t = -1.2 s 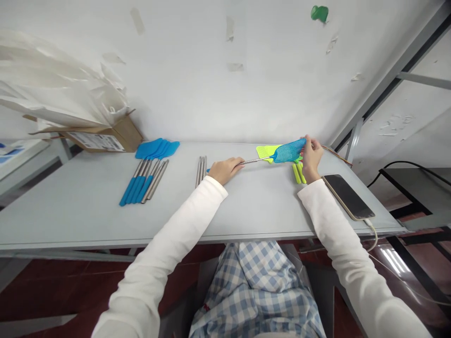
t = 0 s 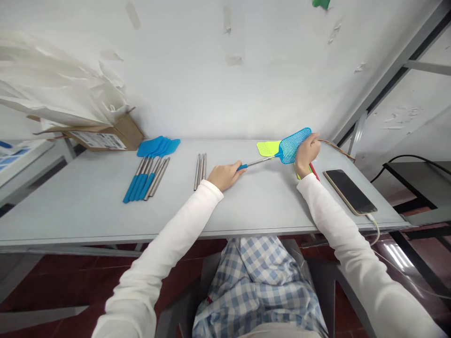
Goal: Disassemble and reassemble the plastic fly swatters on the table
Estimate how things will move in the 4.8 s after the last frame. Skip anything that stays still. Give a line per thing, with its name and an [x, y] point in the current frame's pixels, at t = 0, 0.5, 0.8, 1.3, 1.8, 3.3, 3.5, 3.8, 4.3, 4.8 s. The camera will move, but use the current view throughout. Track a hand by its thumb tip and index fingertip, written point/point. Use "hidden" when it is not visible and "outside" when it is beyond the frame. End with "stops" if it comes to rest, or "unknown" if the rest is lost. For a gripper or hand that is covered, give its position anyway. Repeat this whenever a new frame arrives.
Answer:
blue mesh swatter head: [295, 146] [274, 146] [276, 129] [307, 121] [265, 147] [271, 146] stops
telescopic metal rod: [261, 161] [256, 169] [259, 165] [247, 166] [238, 164] [239, 161] [248, 158] [257, 155] [253, 155] [263, 155]
blue handle grip: [235, 170] [239, 183] [241, 191] [227, 212] [235, 199] [240, 193] [249, 188] [258, 184] [255, 185] [263, 184]
stack of neon yellow swatter heads: [269, 148] [269, 148] [269, 148] [269, 148] [269, 148] [269, 148] [269, 148] [269, 148] [284, 143] [293, 146]
green swatter head: hidden [296, 150] [296, 150] [296, 150] [296, 150] [297, 148] [303, 149] [307, 148] [316, 149] [316, 149]
left hand: [246, 170]/[240, 170] [266, 161]/[265, 166] [267, 153]/[264, 164] [255, 158]/[249, 169] [238, 156]/[240, 160] [243, 155]/[247, 150] [253, 152]/[255, 145] [265, 151]/[263, 148] [260, 153]/[260, 146] [270, 152]/[271, 147]
right hand: [318, 129]/[296, 142] [297, 122]/[279, 140] [297, 104]/[280, 125] [331, 105]/[312, 119] [259, 131]/[262, 139] [297, 148]/[296, 142] [306, 148]/[304, 143] [303, 140]/[301, 135] [269, 144]/[272, 140] [280, 143]/[281, 140]

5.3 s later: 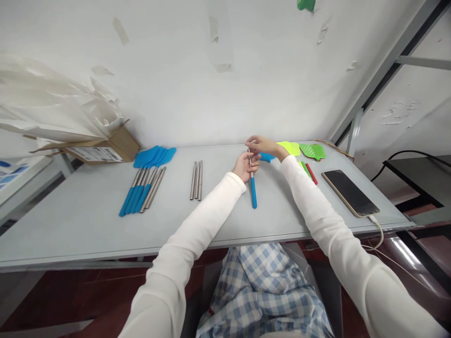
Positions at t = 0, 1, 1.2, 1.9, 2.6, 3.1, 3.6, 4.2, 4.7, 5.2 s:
telescopic metal rod: [250, 161] [255, 149] [253, 150] [262, 134] [291, 127] [241, 164] [230, 158] [221, 157] [206, 170] [194, 177]
blue handle grip: [253, 192] [249, 170] [249, 172] [254, 163] [247, 163] [215, 157] [236, 153] [270, 158] [272, 160] [274, 162]
left hand: [255, 154]/[258, 151] [253, 158]/[256, 164] [253, 159]/[256, 161] [264, 154]/[258, 164] [253, 159]/[247, 168] [222, 154]/[219, 153] [239, 165]/[242, 154] [223, 162]/[229, 160] [215, 179]/[218, 173] [192, 189]/[196, 181]
right hand: [244, 144]/[246, 146] [260, 129]/[257, 137] [260, 132]/[254, 140] [258, 121]/[267, 131] [291, 108]/[297, 116] [240, 156]/[242, 151] [236, 145]/[241, 149] [268, 157]/[268, 154] [283, 162]/[281, 159] [271, 159]/[269, 159]

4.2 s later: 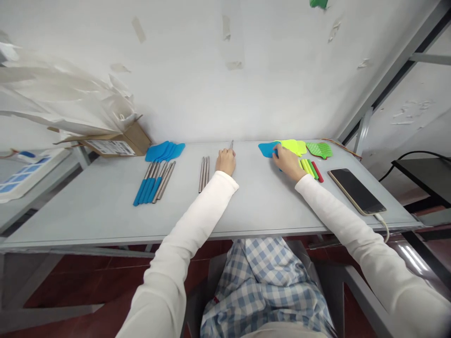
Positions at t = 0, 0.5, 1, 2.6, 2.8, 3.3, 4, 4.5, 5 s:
telescopic metal rod: [230, 152] [217, 164] [205, 170] [205, 174] [205, 174] [205, 174] [208, 170] [195, 176] [190, 171]
blue handle grip: [277, 155] [279, 157] [280, 159] [295, 166] stops
blue mesh swatter head: [175, 150] [175, 150] [175, 150] [175, 150] [179, 149] [278, 145] [281, 142] [283, 141] [290, 145]
metal rod with blue grip: [158, 180] [158, 180] [158, 180] [159, 174] [159, 175] [250, 176] [269, 179] [268, 178] [261, 174]
bunch of metal rods: [204, 174] [204, 174] [200, 170] [185, 178] [185, 178] [185, 178] [200, 172] [189, 176] [182, 174]
left hand: [230, 158]/[236, 156] [222, 174]/[225, 168] [201, 183]/[204, 175] [164, 177]/[158, 178] [166, 177]/[161, 176] [249, 180]/[247, 176] [219, 171]/[223, 167] [192, 174]/[201, 172] [186, 177]/[189, 172]
right hand: [275, 154]/[274, 151] [289, 159]/[287, 157] [277, 157]/[275, 156] [271, 162]/[268, 163] [269, 162]/[267, 163] [261, 167]/[256, 160] [271, 154]/[268, 156] [272, 150]/[273, 156] [276, 152]/[274, 157]

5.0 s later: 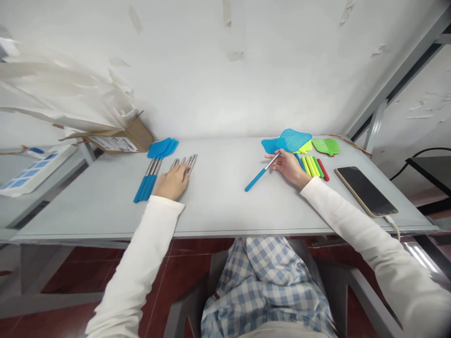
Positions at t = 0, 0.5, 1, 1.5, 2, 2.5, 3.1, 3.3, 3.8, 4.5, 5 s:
blue mesh swatter head: [295, 141] [289, 138] [293, 142] [283, 142] [279, 147] [282, 140] [279, 152] [289, 158] [288, 163] stops
metal rod with blue grip: [263, 172] [254, 170] [249, 162] [240, 160] [235, 162] [238, 161] [232, 160] [241, 167] stops
left hand: [187, 174]/[190, 169] [242, 166]/[243, 162] [265, 159]/[261, 156] [259, 155]/[258, 151] [257, 157]/[257, 157] [259, 155]/[259, 157] [257, 158]/[256, 159] [267, 165]/[266, 165] [267, 167]/[265, 168] [268, 168]/[264, 173] [269, 170]/[265, 172]
right hand: [279, 149]/[277, 154] [272, 149]/[270, 150] [270, 151]/[267, 148] [276, 147]/[276, 146] [272, 152]/[269, 150] [276, 147]/[278, 139] [298, 132]/[288, 142] [312, 134]/[297, 152] [314, 136]/[301, 156] stops

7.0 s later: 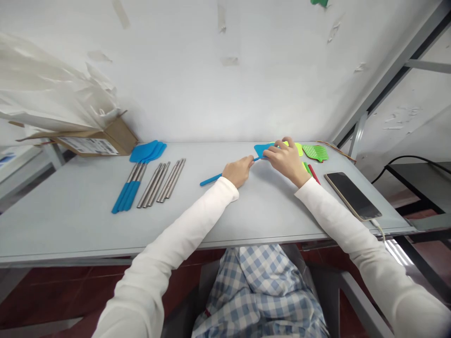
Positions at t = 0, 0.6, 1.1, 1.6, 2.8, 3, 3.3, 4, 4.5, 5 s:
blue mesh swatter head: [273, 151] [274, 143] [267, 146] [274, 133] [269, 151] stops
metal rod with blue grip: [228, 173] [248, 178] [258, 197] [236, 202] [251, 186] [253, 187] [255, 189] [268, 166] [266, 165] [270, 163]
left hand: [253, 163]/[253, 165] [262, 159]/[258, 167] [264, 160]/[258, 170] [238, 171]/[233, 181] [245, 161]/[244, 167] [246, 161]/[247, 167] [257, 163]/[256, 167] [264, 168]/[263, 169] [261, 168]/[257, 170] [265, 166]/[263, 169]
right hand: [265, 154]/[262, 161] [271, 147]/[268, 150] [269, 148]/[260, 145] [280, 139]/[274, 135] [282, 154]/[280, 145] [273, 150]/[269, 148] [250, 156]/[247, 163] [292, 142]/[293, 151] [284, 147]/[282, 152] [280, 140]/[283, 153]

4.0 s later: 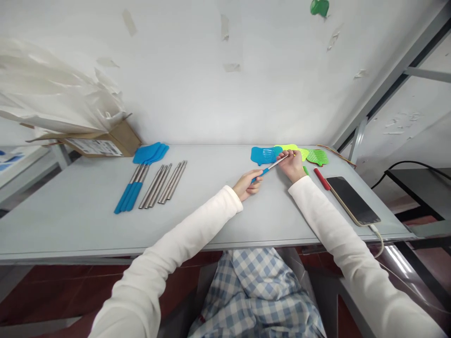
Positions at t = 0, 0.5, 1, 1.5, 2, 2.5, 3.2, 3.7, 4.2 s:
left hand: [264, 172]/[263, 173] [261, 171]/[257, 173] [265, 170]/[263, 173] [265, 178]/[262, 177] [267, 173]/[266, 182] [265, 174]/[262, 181] [261, 176]/[261, 171] [266, 177]/[268, 179] [261, 175]/[267, 179]
right hand: [292, 146]/[293, 154] [284, 150]/[282, 155] [281, 144]/[283, 157] [282, 152]/[289, 162] [282, 147]/[290, 159] [281, 144]/[289, 157] [280, 149]/[284, 165] [276, 158]/[284, 166] [279, 151]/[287, 162]

